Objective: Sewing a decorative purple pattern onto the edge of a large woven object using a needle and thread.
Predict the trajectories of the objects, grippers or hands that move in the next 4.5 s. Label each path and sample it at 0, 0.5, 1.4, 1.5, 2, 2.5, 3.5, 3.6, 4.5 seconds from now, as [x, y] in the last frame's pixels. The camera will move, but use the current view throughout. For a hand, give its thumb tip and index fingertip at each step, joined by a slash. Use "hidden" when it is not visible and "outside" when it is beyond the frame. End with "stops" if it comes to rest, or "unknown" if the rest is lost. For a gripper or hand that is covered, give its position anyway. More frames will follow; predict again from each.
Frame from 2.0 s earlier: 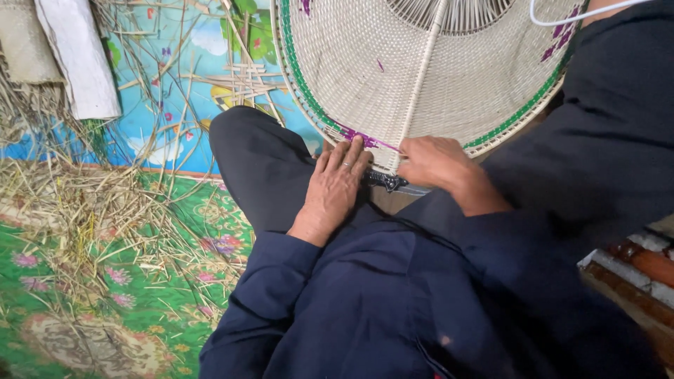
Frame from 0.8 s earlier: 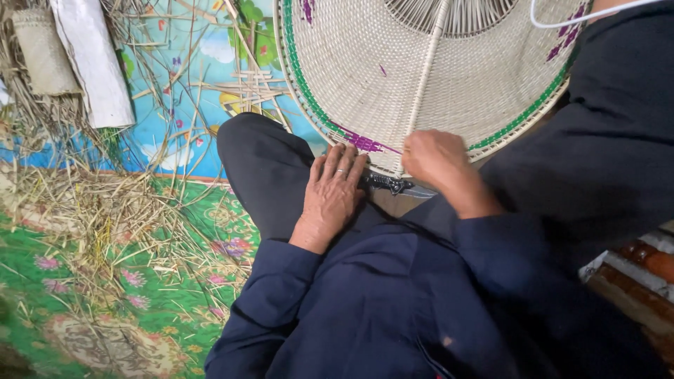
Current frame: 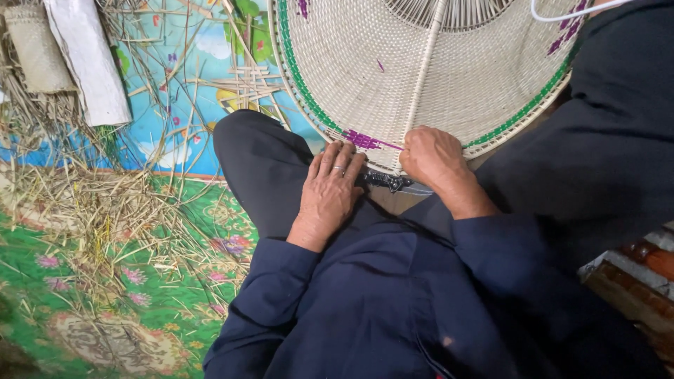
left hand: [360, 193]/[362, 155] [360, 193]/[361, 154] [348, 141]/[346, 120] [342, 138]/[324, 98] [337, 140]/[307, 97] [374, 143]/[350, 89] [370, 140]/[350, 87] [371, 140]/[351, 87] [370, 140]/[356, 84]
right hand: [409, 150]/[415, 153] [410, 151]/[416, 152] [407, 147]/[413, 152] [406, 147]/[411, 155] [407, 146]/[410, 157] [407, 147]/[411, 154] [398, 160]/[402, 170] [398, 160]/[403, 169] [382, 170]/[387, 177]

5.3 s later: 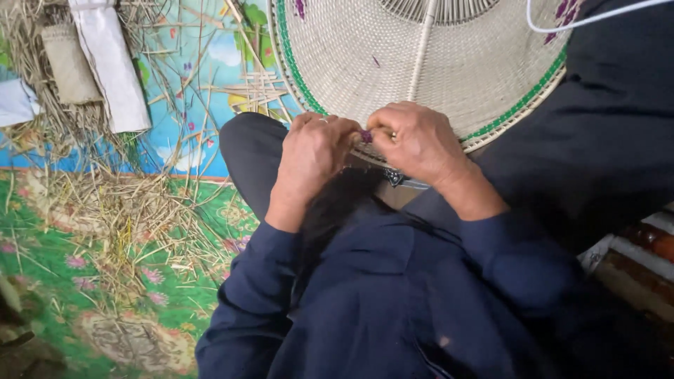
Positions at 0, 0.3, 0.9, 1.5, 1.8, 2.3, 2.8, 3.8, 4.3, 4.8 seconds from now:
purple thread strand: [364, 135] [332, 126] [341, 122] [360, 127] [356, 126] [347, 128] hidden hidden hidden hidden
thin sewing needle: [392, 135] [415, 117] [401, 128] [389, 130] [383, 131] [373, 133] [370, 135] stops
left hand: [357, 140]/[358, 131] [264, 145]/[276, 141] [187, 88]/[165, 79] [345, 126]/[351, 119] [345, 131]/[345, 129] [347, 129]/[344, 129] [349, 134]/[341, 131] [350, 133]/[344, 136] stops
right hand: [373, 131]/[373, 134] [401, 123]/[400, 124] [388, 136]/[386, 136] [383, 136]/[381, 138] [383, 124]/[390, 127] [380, 133]/[387, 134] [374, 140]/[375, 138] stops

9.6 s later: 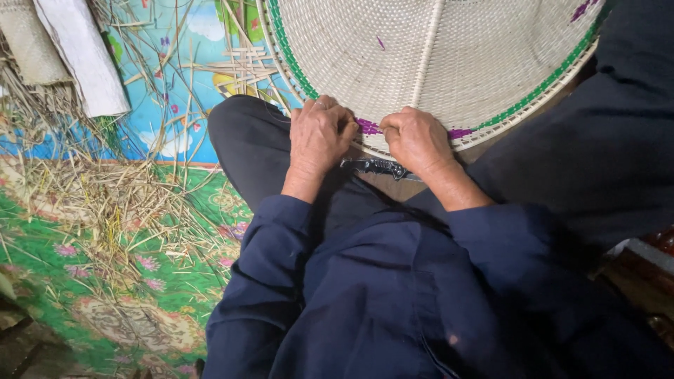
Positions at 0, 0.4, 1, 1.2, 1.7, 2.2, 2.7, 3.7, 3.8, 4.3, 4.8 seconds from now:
purple thread strand: hidden hidden hidden hidden hidden hidden [328, 120] [328, 120] [328, 120] [328, 120] [335, 138]
left hand: [355, 126]/[348, 127] [354, 125]/[347, 126] [353, 126]/[346, 125] [354, 125]/[346, 124] [354, 125]/[347, 126] [334, 117]/[307, 104] [340, 123]/[331, 124] [356, 122]/[349, 133] [355, 125]/[350, 132] [353, 128]/[350, 129] [351, 135]/[334, 124]

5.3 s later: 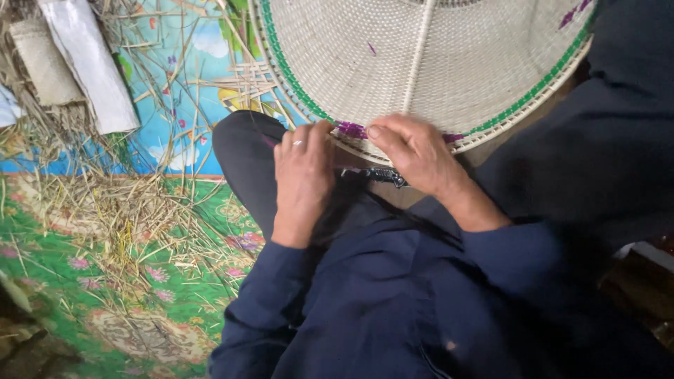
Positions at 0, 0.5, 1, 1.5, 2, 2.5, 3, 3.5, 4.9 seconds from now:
purple thread strand: [342, 166] [350, 150] [336, 124] [340, 125] [346, 126] [350, 129] [351, 130] [344, 128] [382, 144]
thin sewing needle: [367, 138] [359, 142] [376, 139] [376, 137] [377, 137] [378, 135] [377, 128] [379, 125] [395, 133]
left hand: [332, 142]/[333, 125] [362, 154]/[353, 137] [337, 135]/[329, 133] [339, 130]/[334, 126] [343, 129]/[339, 125] [348, 133]/[342, 126] [353, 138]/[342, 128] [344, 126]/[338, 124] [374, 144]/[360, 134]
right hand: [376, 130]/[365, 131] [366, 151]/[370, 157] [384, 145]/[391, 143] [387, 138]/[395, 145] [385, 137]/[395, 145] [393, 135]/[400, 143] [397, 133]/[399, 138] [394, 134]/[395, 132] [410, 152]/[413, 149]

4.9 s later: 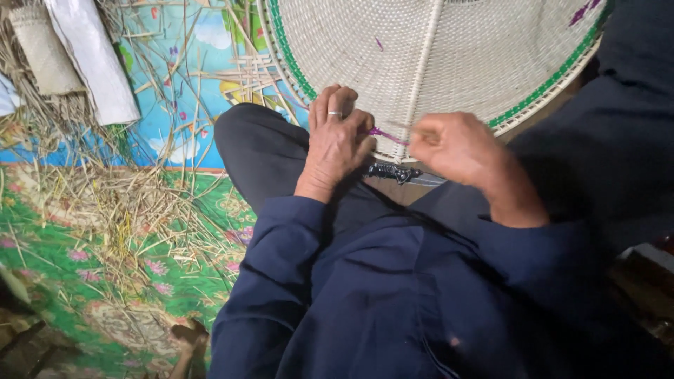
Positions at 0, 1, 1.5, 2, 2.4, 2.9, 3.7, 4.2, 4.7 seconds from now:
purple thread strand: [388, 136] [284, 95] [282, 94] [283, 96] [285, 94] [291, 105] [279, 87] [341, 121] [351, 123]
thin sewing needle: [400, 126] [389, 134] [386, 130] [384, 131] [383, 130] [389, 134] [384, 132] stops
left hand: [378, 138]/[365, 127] [360, 125]/[352, 122] [359, 123]/[351, 122] [360, 126]/[351, 122] [362, 130]/[359, 117] [382, 140]/[381, 132] [352, 135]/[341, 134] [355, 143]/[340, 138] [354, 133]/[346, 129]
right hand: [416, 145]/[419, 143] [412, 138]/[408, 136] [408, 134]/[401, 133] [401, 139]/[396, 134] stops

